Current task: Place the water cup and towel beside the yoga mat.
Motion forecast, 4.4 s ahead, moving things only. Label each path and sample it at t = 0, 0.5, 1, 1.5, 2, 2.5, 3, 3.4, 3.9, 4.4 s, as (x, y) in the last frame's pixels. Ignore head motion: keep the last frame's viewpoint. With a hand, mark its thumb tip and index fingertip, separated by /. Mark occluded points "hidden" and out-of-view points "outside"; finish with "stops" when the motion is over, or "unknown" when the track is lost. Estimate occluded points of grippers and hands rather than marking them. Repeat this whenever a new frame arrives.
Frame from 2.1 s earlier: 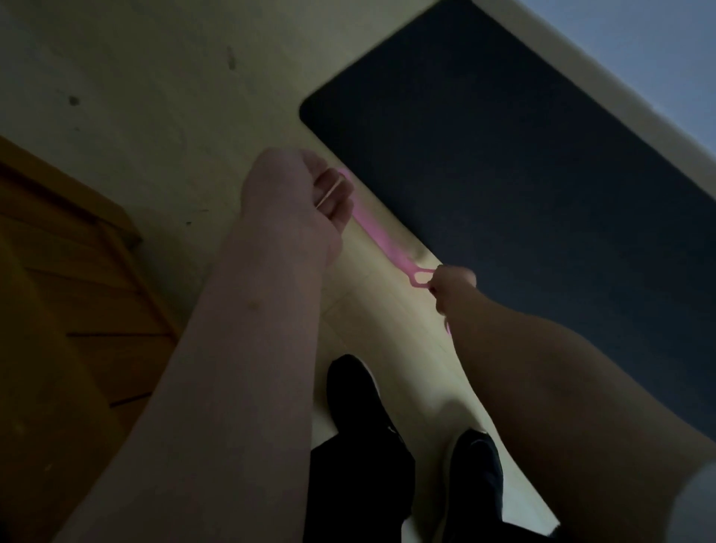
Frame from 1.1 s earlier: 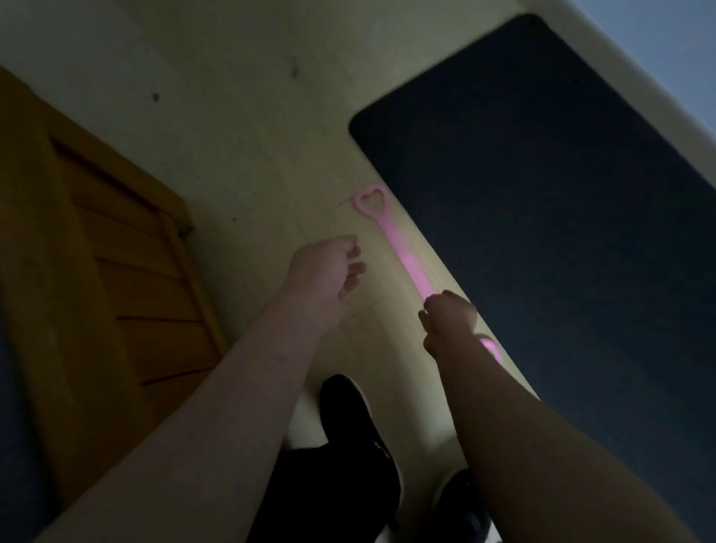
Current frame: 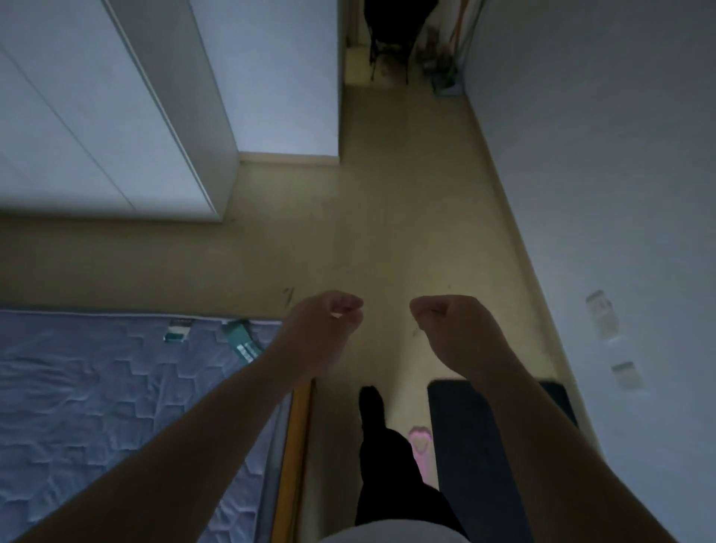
left hand: (357, 311)/(362, 305) (279, 128)/(274, 136) (174, 29)/(171, 33) outside outside outside outside outside outside outside
right hand: (411, 301)/(407, 305) (322, 93)/(330, 111) outside/(220, 5) outside outside outside outside outside outside outside

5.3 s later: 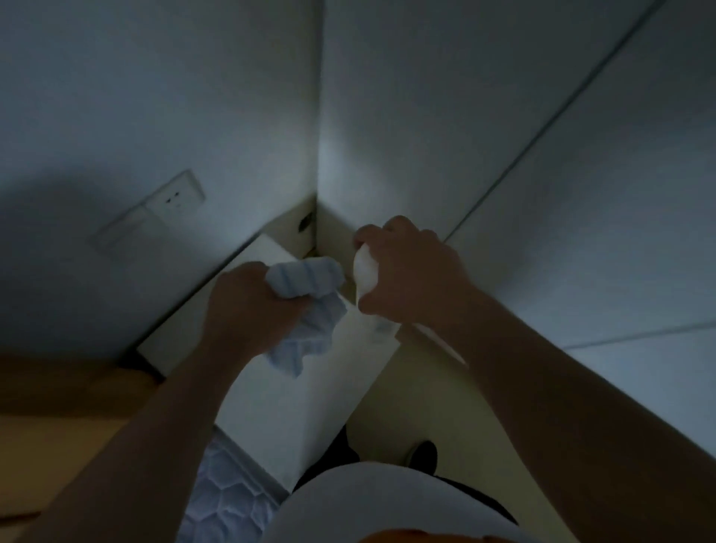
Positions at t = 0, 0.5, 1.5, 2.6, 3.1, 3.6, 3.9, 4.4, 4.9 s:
light blue striped towel: (305, 310) outside outside hidden hidden hidden hidden hidden hidden
clear water cup with white lid: (374, 291) outside outside hidden hidden hidden hidden hidden hidden
left hand: (311, 289)/(284, 302) outside/(701, 361) outside unknown
right hand: (359, 302)/(357, 241) outside outside unknown

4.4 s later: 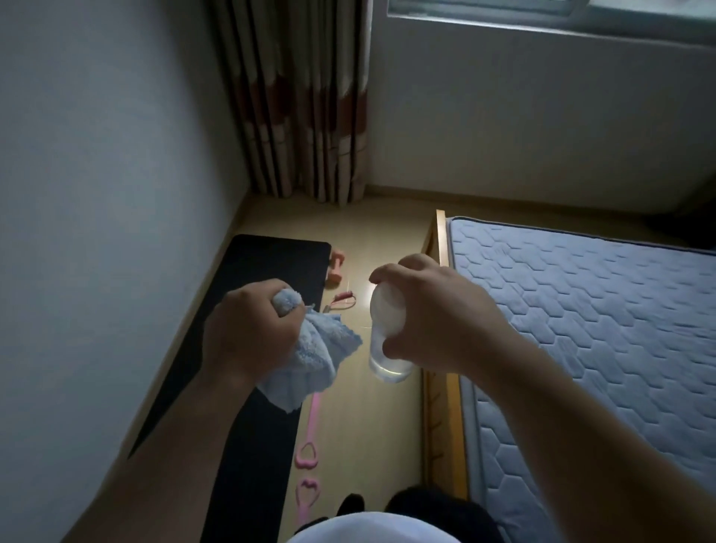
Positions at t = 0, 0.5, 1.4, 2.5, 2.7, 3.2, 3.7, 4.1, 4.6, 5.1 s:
light blue striped towel: (311, 354) (363, 183) (344, 70) (299, 100) (301, 115) (309, 178) (303, 205) (309, 219) (315, 204) (315, 204)
clear water cup with white lid: (388, 333) (410, 159) (380, 41) (290, 66) (283, 89) (283, 164) (279, 181) (280, 185) (275, 194) (278, 208)
left hand: (297, 302)/(296, 308) (359, 153)/(356, 155) (331, 53)/(331, 56) (289, 90)/(290, 99) (293, 107)/(291, 114) (302, 174)/(302, 181) (293, 196)/(293, 207) (306, 209)/(299, 217) (308, 189)/(302, 197) (309, 193)/(306, 200)
right hand: (378, 350)/(366, 272) (408, 166)/(397, 131) (383, 43)/(366, 26) (291, 68)/(272, 62) (286, 90)/(269, 87) (286, 167)/(273, 163) (281, 183)/(269, 178) (280, 187)/(269, 181) (278, 196)/(266, 192) (279, 209)/(266, 207)

